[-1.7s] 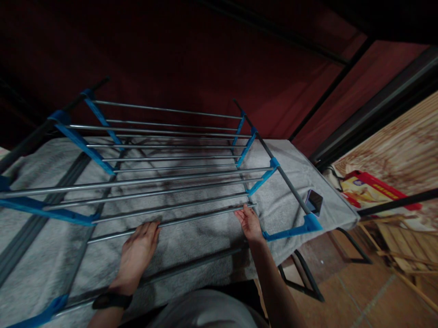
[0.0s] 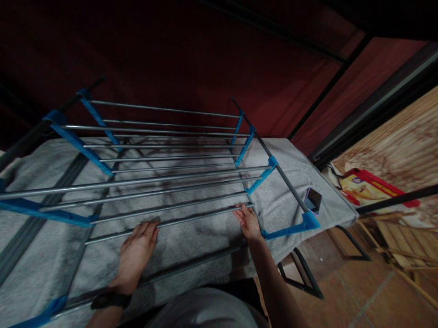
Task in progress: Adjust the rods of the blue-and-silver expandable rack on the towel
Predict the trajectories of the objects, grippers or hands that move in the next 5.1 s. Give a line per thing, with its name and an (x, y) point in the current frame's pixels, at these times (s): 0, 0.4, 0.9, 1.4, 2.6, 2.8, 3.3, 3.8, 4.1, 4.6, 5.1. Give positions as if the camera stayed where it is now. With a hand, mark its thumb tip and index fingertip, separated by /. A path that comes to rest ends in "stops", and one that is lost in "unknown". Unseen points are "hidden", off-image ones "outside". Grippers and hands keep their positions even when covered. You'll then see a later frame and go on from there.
right hand: (243, 206)/(243, 207) (243, 206)/(243, 207) (243, 207)/(244, 209) (244, 207)/(245, 209) (256, 205)/(252, 207) stops

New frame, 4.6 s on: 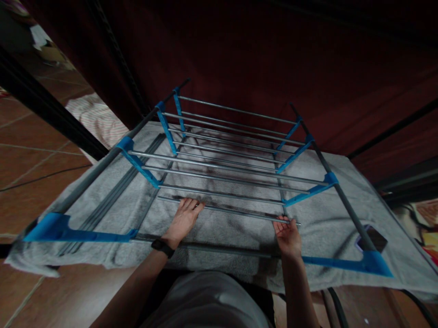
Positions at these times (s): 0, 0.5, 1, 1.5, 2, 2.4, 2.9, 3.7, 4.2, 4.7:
left hand: (197, 211)/(205, 206) (198, 211)/(204, 206) (198, 211)/(203, 211) (198, 211)/(204, 212) (198, 212)/(204, 211) (196, 211)/(202, 209) (197, 208)/(201, 205) (197, 207)/(196, 207) (197, 206)/(196, 204) (197, 206)/(197, 203)
right hand: (293, 218)/(287, 219) (291, 219)/(286, 218) (284, 223)/(285, 219) (283, 222)/(284, 219) (283, 222)/(284, 219) (283, 219)/(283, 218) (281, 217)/(282, 220) (281, 211)/(282, 217) (282, 205)/(284, 211) (281, 201)/(281, 207)

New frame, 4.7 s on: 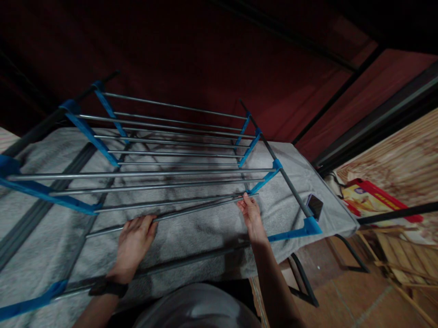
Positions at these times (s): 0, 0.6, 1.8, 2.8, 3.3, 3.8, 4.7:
silver metal rod: (188, 211) (185, 210) (185, 211) (185, 211) (185, 210) (183, 210) (183, 203)
left hand: (156, 223)/(156, 220) (155, 222)/(155, 219) (154, 223)/(155, 219) (155, 223)/(156, 218) (156, 223)/(157, 219) (155, 223)/(156, 217) (149, 211)/(157, 203)

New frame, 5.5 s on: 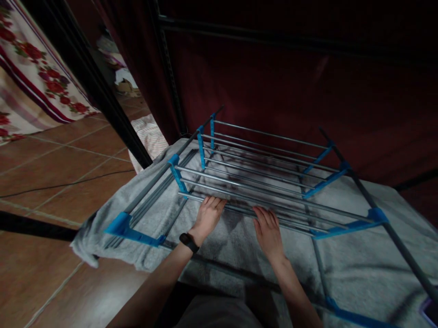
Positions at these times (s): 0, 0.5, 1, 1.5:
left hand: (220, 208)/(228, 202) (189, 203)/(187, 198) (170, 178)/(184, 185) (171, 173)/(184, 184)

